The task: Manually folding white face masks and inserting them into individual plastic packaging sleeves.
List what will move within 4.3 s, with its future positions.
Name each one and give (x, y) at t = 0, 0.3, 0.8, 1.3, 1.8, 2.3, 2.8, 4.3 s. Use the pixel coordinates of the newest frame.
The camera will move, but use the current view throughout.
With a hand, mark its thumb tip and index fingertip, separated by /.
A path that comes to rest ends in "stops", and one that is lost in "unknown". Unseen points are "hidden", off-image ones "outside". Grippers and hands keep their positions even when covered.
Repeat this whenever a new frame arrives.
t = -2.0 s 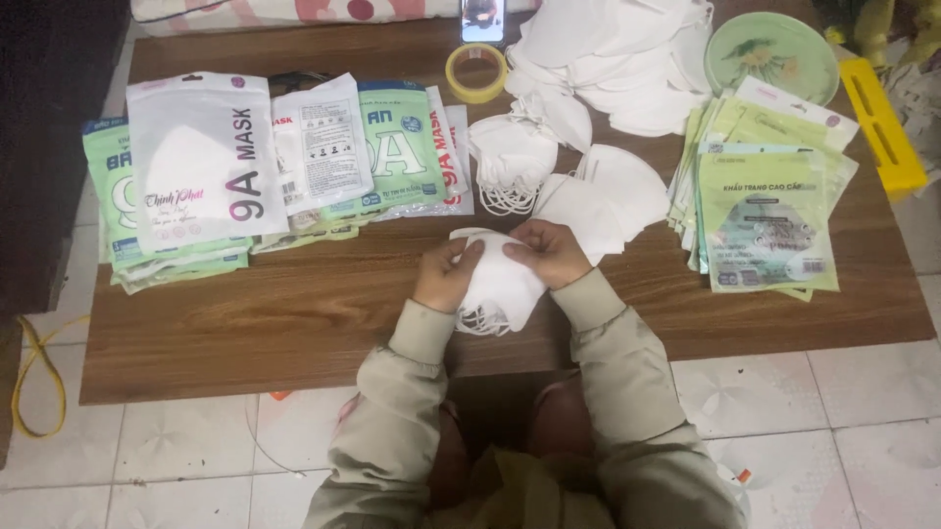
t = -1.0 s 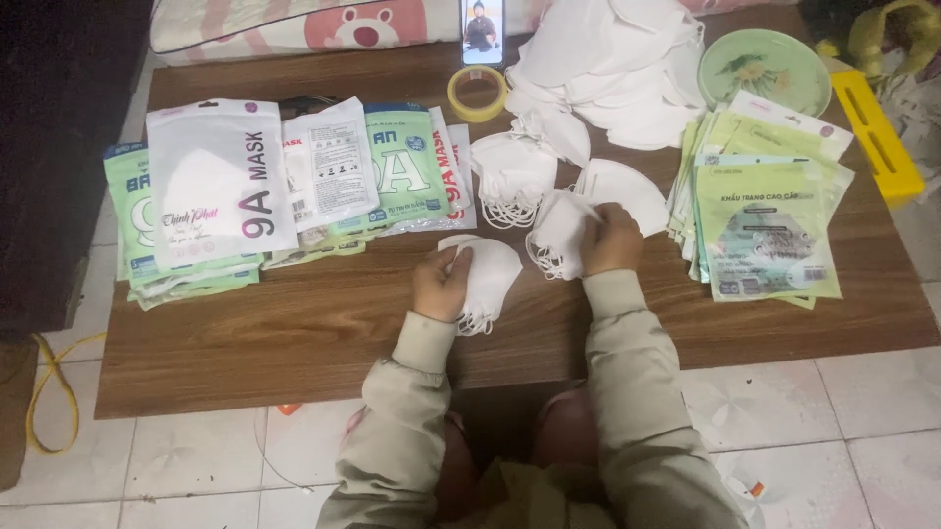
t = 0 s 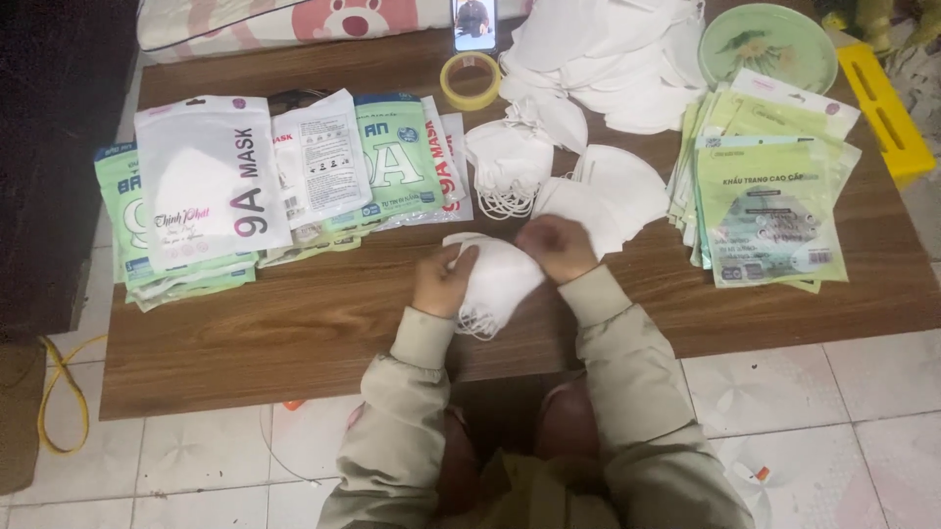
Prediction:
white folded face mask: (573, 210) (573, 210) (577, 195) (505, 272) hidden hidden hidden hidden
white folded face mask: hidden hidden hidden (567, 214) (567, 214) (569, 220) (534, 250) hidden
left hand: (471, 250)/(471, 252) (459, 242)/(462, 240) (462, 243)/(464, 243) (468, 244)/(475, 248) (469, 247)/(474, 247) (497, 251)/(491, 248) (460, 235)/(466, 232) (469, 245)/(449, 219)
right hand: (518, 240)/(522, 231) (580, 230)/(604, 205) (602, 190)/(610, 184) (508, 257)/(513, 250) (581, 232)/(606, 199) (598, 216)/(608, 206) (548, 227)/(561, 213) (593, 203)/(601, 198)

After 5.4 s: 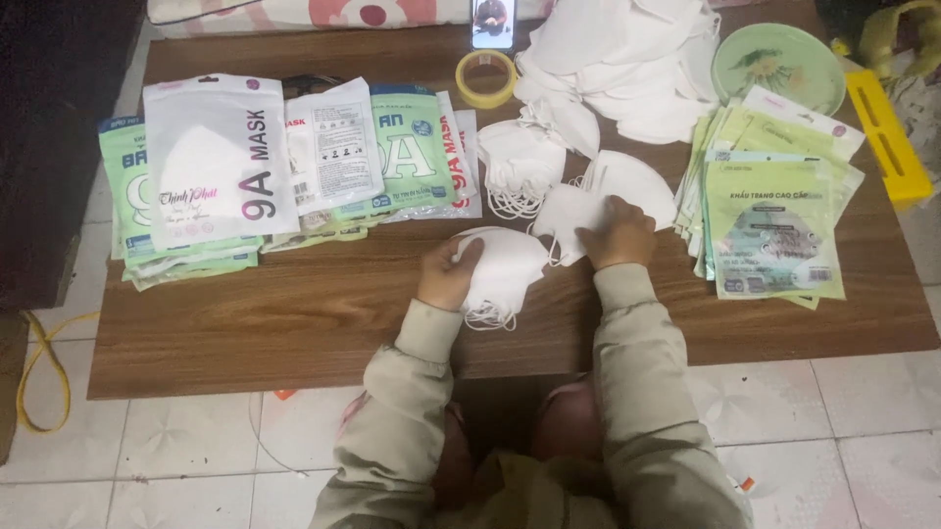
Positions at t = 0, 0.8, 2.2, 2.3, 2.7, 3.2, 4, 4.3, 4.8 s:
stack of white face masks: (501, 270) (500, 270) (502, 270) (501, 270) (498, 268) (503, 287) (511, 278) (507, 279) (443, 233)
white folded face mask: (569, 217) (607, 192) hidden hidden hidden hidden hidden hidden hidden
white folded face mask: hidden (560, 222) (560, 222) (560, 224) (573, 211) (515, 268) hidden hidden hidden
left hand: (478, 242)/(481, 241) (468, 238)/(470, 237) (472, 239)/(478, 242) (473, 239)/(479, 242) (470, 240)/(477, 241) (482, 241)/(483, 246) (492, 252)/(489, 254) (495, 241)/(487, 241) (400, 224)/(400, 218)
right hand: (582, 233)/(612, 203) (631, 194)/(638, 192) (571, 231)/(597, 200) (577, 225)/(591, 209) (612, 199)/(618, 193) (531, 242)/(532, 233) (551, 219)/(546, 219) (585, 202)/(581, 207) (487, 273)/(511, 228)

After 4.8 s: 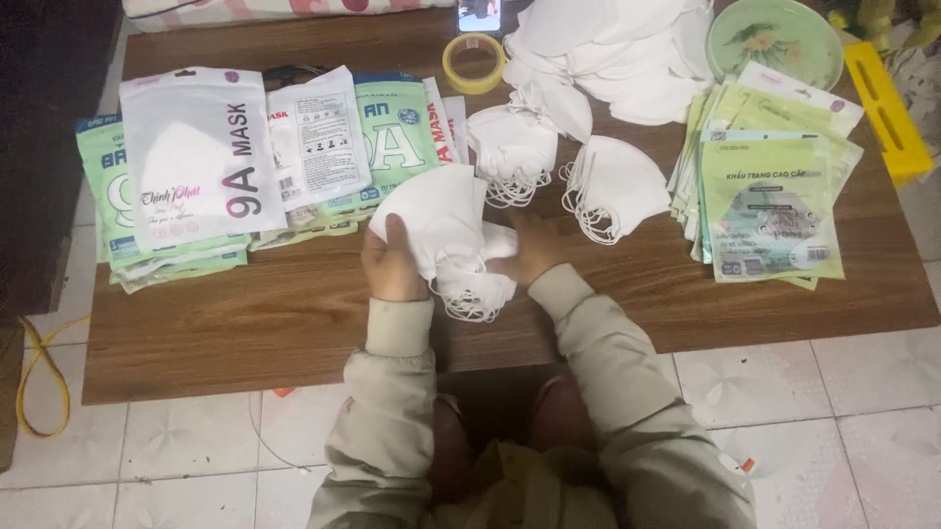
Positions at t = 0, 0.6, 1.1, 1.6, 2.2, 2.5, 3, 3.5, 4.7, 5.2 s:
stack of white face masks: (437, 223) (461, 234) (494, 257) (486, 242) (477, 239) (468, 235) (484, 245) (489, 247) (472, 248) (489, 265)
bunch of white face masks: (479, 279) (569, 204) (591, 189) stops
white folded face mask: hidden hidden hidden hidden (582, 191) (558, 190) hidden hidden hidden hidden
white folded face mask: hidden hidden hidden hidden hidden hidden hidden (582, 187) (527, 240) (502, 262)
left hand: (392, 215)/(392, 208) (426, 217)/(426, 208) (455, 230)/(471, 217) (456, 233)/(459, 219) (458, 232)/(457, 218) (449, 222)/(450, 215) (455, 228)/(460, 225) (457, 229)/(463, 226) (453, 226)/(460, 225) (471, 232)/(479, 234)
right hand: (483, 263)/(508, 216) (590, 211)/(618, 177) (601, 204)/(628, 178) (605, 206)/(624, 178) (606, 198)/(615, 189) (587, 189)/(598, 182) (541, 206)/(549, 196) (588, 210)/(611, 180) (546, 217)/(554, 203) (511, 238)/(514, 227)

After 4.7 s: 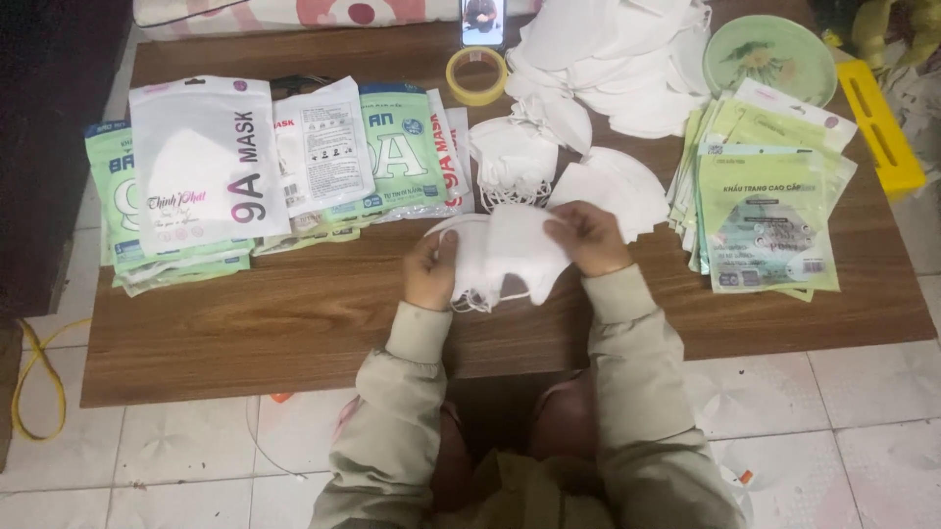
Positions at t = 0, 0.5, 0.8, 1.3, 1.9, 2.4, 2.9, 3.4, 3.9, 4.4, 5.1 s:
stack of white face masks: (470, 257) (487, 274) (489, 262) (488, 260) (483, 273) (496, 266) (492, 262) (472, 258) (487, 268) stops
white folded face mask: (525, 250) (500, 271) hidden hidden hidden hidden hidden hidden hidden hidden hidden
white folded face mask: hidden hidden (577, 202) (574, 204) (508, 258) hidden hidden hidden hidden hidden hidden
white folded face mask: hidden hidden hidden hidden hidden hidden (580, 197) (551, 219) (496, 258) hidden hidden
left hand: (451, 236)/(458, 234) (470, 242)/(477, 244) (460, 240)/(465, 238) (463, 240)/(468, 239) (456, 235)/(467, 240) (462, 237)/(469, 241) (455, 234)/(464, 234) (444, 232)/(451, 231) (446, 227)/(465, 233) (444, 229)/(459, 236) (468, 241)/(465, 228)
right hand: (543, 227)/(551, 213) (508, 248)/(511, 237) (590, 218)/(613, 190) (598, 210)/(612, 189) (527, 235)/(530, 221) (527, 228)/(530, 216) (591, 224)/(620, 191) (572, 208)/(586, 186) (515, 233)/(519, 220) (517, 223)/(513, 217) (508, 231)/(528, 202)

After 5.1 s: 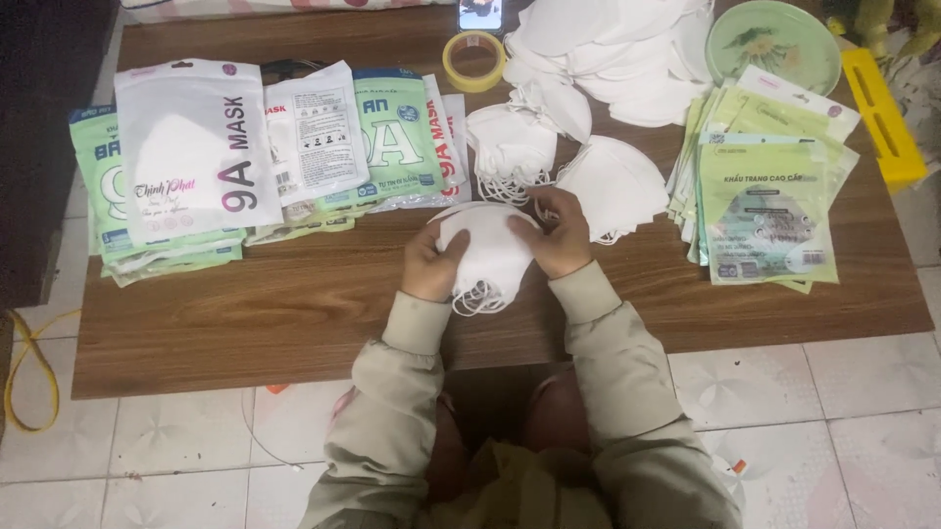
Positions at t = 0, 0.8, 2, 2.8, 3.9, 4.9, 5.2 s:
stack of white face masks: (487, 253) (490, 243) (494, 262) (496, 257) (493, 265) (504, 264) (519, 272)
white folded face mask: hidden (599, 186) (509, 265) hidden hidden hidden hidden
white folded face mask: hidden hidden hidden (599, 187) (514, 259) hidden hidden
left hand: (467, 233)/(464, 219) (463, 244)/(469, 215) (493, 234)/(485, 232) (469, 231)/(474, 229) (464, 228)/(474, 234) (476, 237)/(480, 239) (497, 244)/(497, 244)
right hand: (507, 223)/(528, 193) (605, 211)/(648, 170) (520, 237)/(523, 227) (602, 217)/(636, 183) (532, 233)/(536, 223) (606, 212)/(640, 185) (611, 207)/(636, 186)

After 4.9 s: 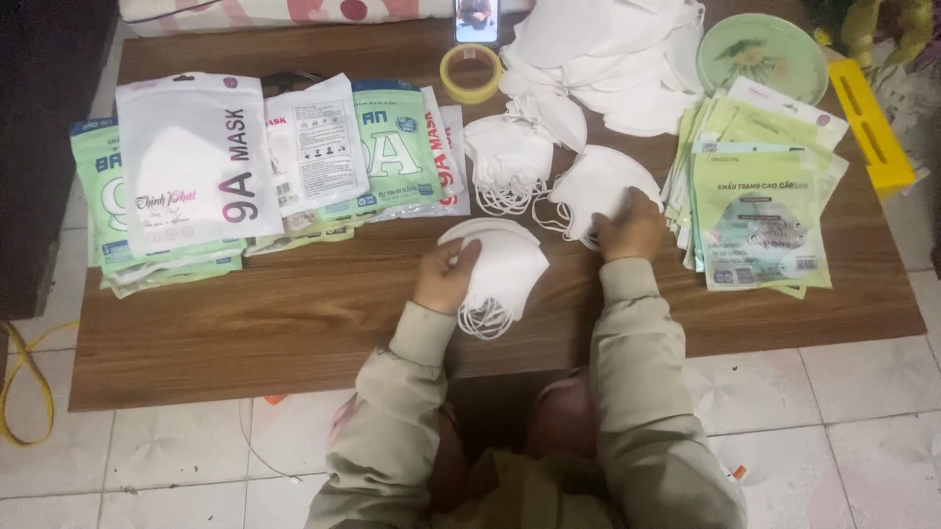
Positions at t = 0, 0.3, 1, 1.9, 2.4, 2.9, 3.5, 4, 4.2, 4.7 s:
stack of white face masks: (500, 269) (514, 277) (500, 272) (455, 238) (471, 246) (478, 255) (480, 256) (465, 249) stops
white folded face mask: (595, 194) (589, 195) (523, 257) hidden hidden hidden hidden hidden hidden hidden
bunch of white face masks: hidden hidden hidden (486, 292) (559, 209) (568, 202) stops
white folded face mask: hidden hidden hidden hidden hidden hidden (572, 196) (575, 189) (541, 216) (534, 252)
left hand: (471, 242)/(475, 244) (492, 249)/(492, 249) (469, 233)/(480, 233) (406, 222)/(417, 219) (431, 228)/(439, 222) (443, 234)/(446, 224) (446, 235)/(454, 229) (436, 232)/(441, 224) stops
right hand: (599, 216)/(631, 189) (603, 211)/(627, 190) (542, 232)/(546, 228) (494, 275)/(508, 239) (588, 218)/(622, 186) (591, 221)/(616, 191) (592, 216)/(609, 191) (603, 192)/(610, 185) (563, 205)/(571, 192) (550, 228)/(547, 222)

